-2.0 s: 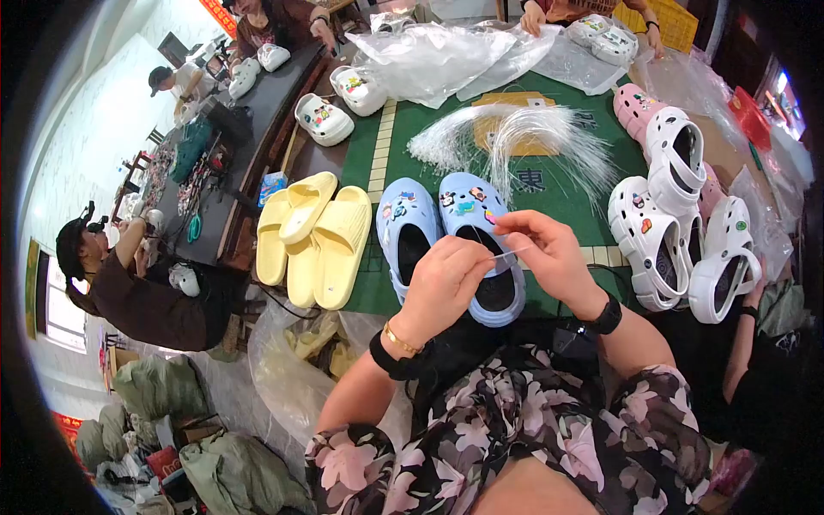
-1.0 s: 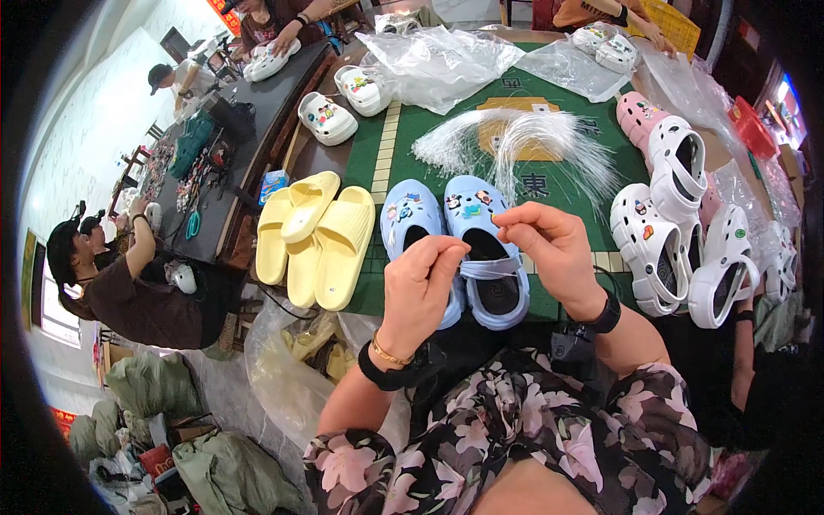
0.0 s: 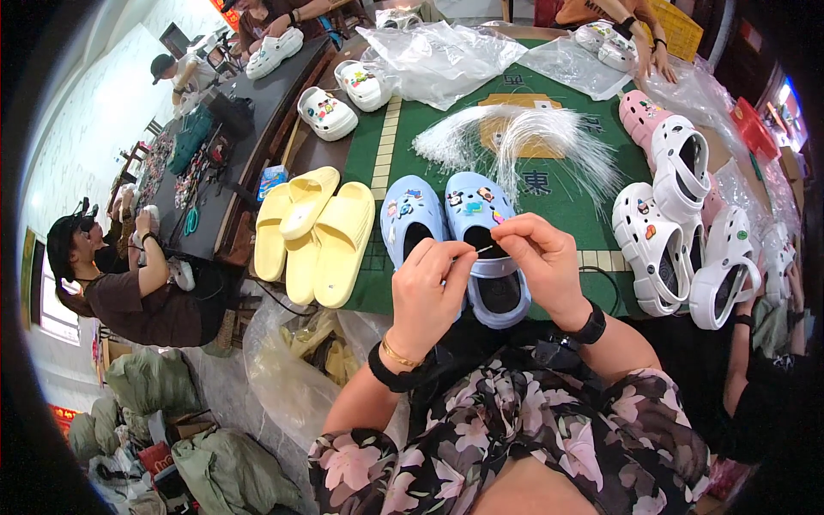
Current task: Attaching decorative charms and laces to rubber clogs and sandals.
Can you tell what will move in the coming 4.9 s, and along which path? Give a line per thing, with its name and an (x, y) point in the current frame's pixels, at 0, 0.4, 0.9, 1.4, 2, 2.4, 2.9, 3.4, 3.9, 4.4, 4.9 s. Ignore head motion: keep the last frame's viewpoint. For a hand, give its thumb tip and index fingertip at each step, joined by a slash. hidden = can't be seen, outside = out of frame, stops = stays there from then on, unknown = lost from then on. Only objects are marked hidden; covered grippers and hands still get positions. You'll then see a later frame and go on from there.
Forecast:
left hand: (471, 257)/(467, 253) (470, 257)/(467, 252) (472, 257)/(468, 254) (471, 258)/(466, 255) (479, 266)/(474, 260) (474, 266)/(471, 263) (472, 263)/(469, 260) (474, 265)/(469, 260) (479, 268)/(482, 257) (474, 268)/(475, 259) (378, 253)/(364, 241)
right hand: (503, 242)/(495, 233) (495, 250)/(485, 243) (495, 251)/(485, 244) (499, 249)/(489, 242) (493, 253)/(486, 247) (488, 258)/(485, 252) (488, 258)/(483, 249) (485, 257)/(482, 253) (495, 261)/(496, 259) (500, 263)/(501, 256) (487, 286)/(481, 240)

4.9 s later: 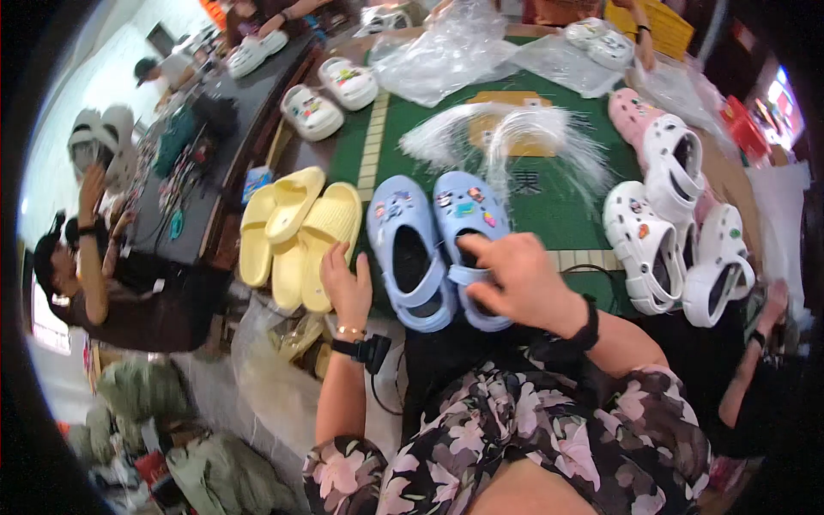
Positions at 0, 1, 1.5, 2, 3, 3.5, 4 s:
pair of light blue clogs with charms: (448, 245) (482, 247) (605, 101) (597, 122) stops
white clog with pink and red charms: hidden (263, 184) (263, 184) (263, 184) (314, 165) (390, 238) (403, 228)
white clog with blue and pink charms: hidden hidden (415, 172) (415, 172) (415, 172) (464, 234) (460, 222)
left hand: (362, 258)/(348, 246) (362, 268)/(355, 258) (359, 264)/(354, 254) (324, 178)/(315, 150) (336, 201)/(326, 179) (402, 308)/(390, 274) (468, 295)/(456, 271)
right hand: (476, 291)/(468, 244) (506, 254)/(499, 238) (632, 106)/(630, 93) (571, 162)/(566, 150) (404, 237)/(401, 215) (503, 271)/(500, 248) (478, 262)/(475, 250)

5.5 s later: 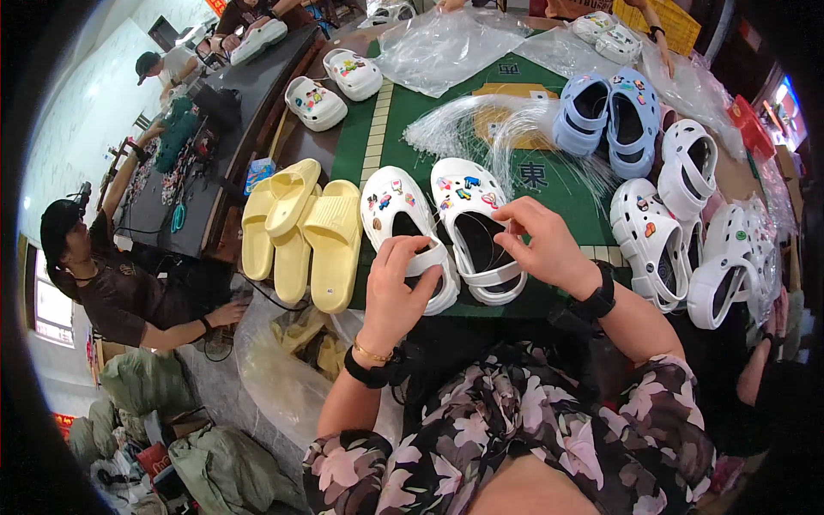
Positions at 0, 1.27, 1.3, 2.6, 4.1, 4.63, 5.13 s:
thin clear plastic loop tie: hidden hidden hidden (565, 205) (431, 311) (425, 287) (490, 279)
left hand: (433, 269)/(426, 242) (408, 244)/(398, 237) (408, 244)/(398, 236) (445, 272)/(445, 253) (381, 277)/(382, 275) (395, 256)/(394, 253) (455, 261)/(457, 256)
right hand: (501, 241)/(500, 224) (551, 179)/(552, 166) (550, 181)/(551, 167) (596, 190)/(596, 185) (465, 301)/(479, 305) (438, 299)/(453, 299) (535, 296)/(541, 293)

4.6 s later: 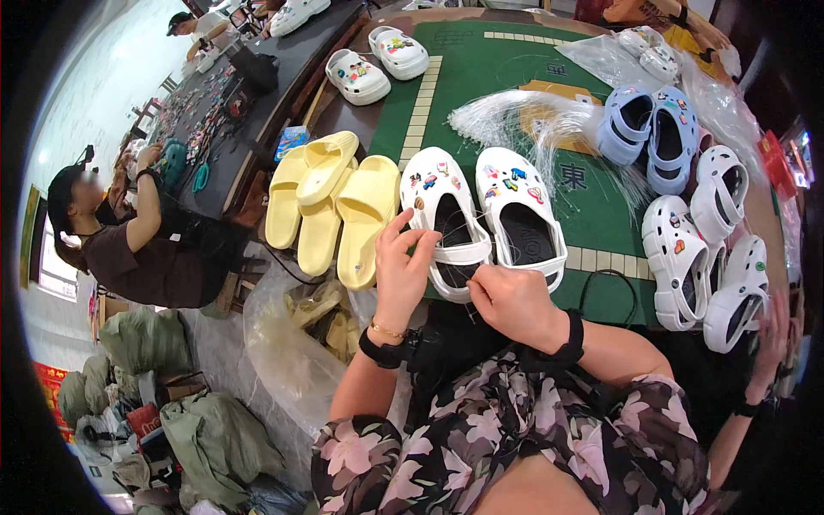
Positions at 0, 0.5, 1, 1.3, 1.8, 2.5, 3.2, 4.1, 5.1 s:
thin clear plastic loop tie: (460, 273) (528, 272) (529, 285) (507, 291) (520, 284) (556, 250) (528, 233) (518, 241) (514, 247)
left hand: (433, 238)/(430, 235) (498, 249)/(501, 245) (532, 240)/(524, 248) (519, 224)/(512, 235) (533, 241)/(530, 249) (540, 239)/(549, 238) (514, 239)/(516, 232) (509, 242)/(507, 239) (505, 251)/(503, 247)
right hand: (472, 286)/(487, 289) (567, 295)/(573, 293) (545, 335)/(547, 331) (521, 356)/(523, 351) (523, 335)/(520, 325) (558, 274)/(562, 260) (540, 240)/(540, 230) (528, 245)/(534, 244) (521, 256)/(524, 247)

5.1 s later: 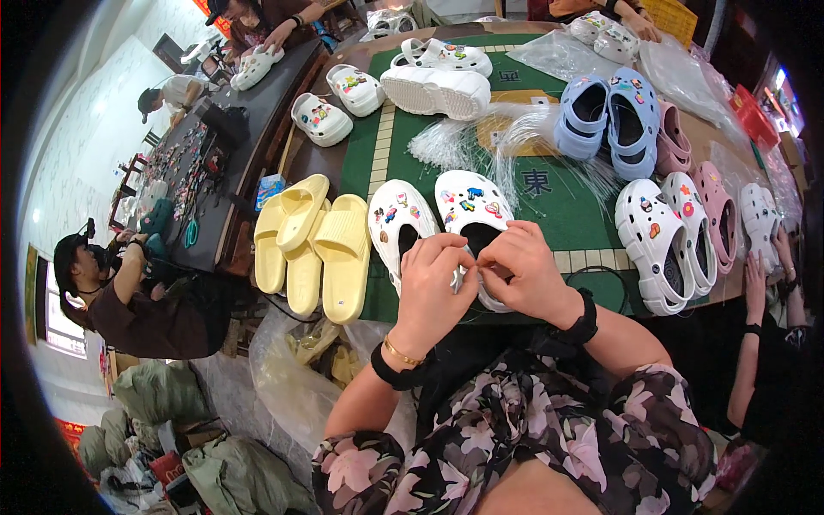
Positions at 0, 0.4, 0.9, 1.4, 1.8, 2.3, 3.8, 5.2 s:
white clog with pink and red charms: (403, 232) (403, 232) (422, 245) (601, 199) (720, 214) hidden hidden (724, 227)
white clog with blue and pink charms: (476, 224) (476, 224) (489, 226) (617, 126) (690, 165) stops
white platform clog with green and blue charms: (444, 57) (444, 57) (444, 57) (444, 57) (444, 57) (444, 57) (447, 165) (432, 258)
white platform clog with green and red charms: (435, 91) (435, 91) (435, 91) (435, 91) (435, 91) (435, 91) (482, 321) (499, 249)
thin clear plastic loop tie: (475, 265) (464, 252) hidden hidden hidden hidden hidden hidden
left hand: (468, 270)/(464, 267) (430, 265)/(423, 259) (381, 293)/(361, 276) (374, 298)/(356, 282) (413, 282)/(403, 266) (423, 276)/(415, 263) (413, 227)/(444, 202) (447, 315)/(441, 286)
right hand: (485, 272)/(486, 263) (504, 252)/(506, 232) (465, 296)/(453, 279) (670, 157)/(673, 137) (711, 191)/(715, 183) (476, 56)/(481, 47) (404, 29)/(395, 29) (540, 289)/(537, 262)

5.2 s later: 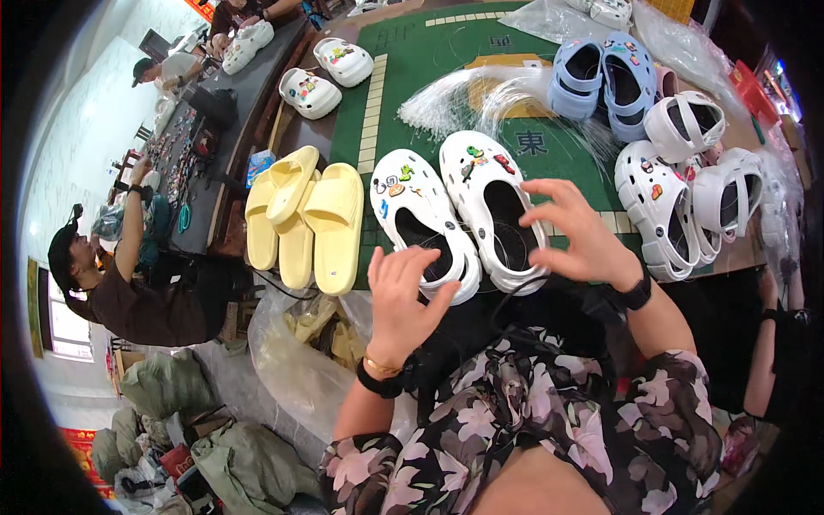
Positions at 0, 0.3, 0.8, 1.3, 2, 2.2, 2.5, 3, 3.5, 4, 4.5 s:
thin clear plastic loop tie: hidden hidden hidden hidden (557, 282) (553, 273) (573, 273) (503, 303) (477, 313) (441, 285) (442, 251)
left hand: (441, 281)/(433, 251) (427, 266)/(423, 225) (478, 241)/(467, 223) (479, 240)/(467, 221) (545, 289)/(551, 274) (542, 276)/(545, 268) (565, 327)/(569, 322) (492, 303)/(496, 301) (471, 305)/(477, 307) (402, 279)/(406, 272) (413, 233)/(420, 231)
right hand: (538, 251)/(533, 222) (531, 244)/(529, 221) (523, 184)/(523, 165) (566, 160)/(567, 160) (569, 294)/(571, 290) (553, 247)/(544, 230) (560, 230)/(562, 227) (525, 309)/(509, 284) (482, 318)/(489, 319) (478, 311)/(489, 311) (475, 292)/(476, 285)

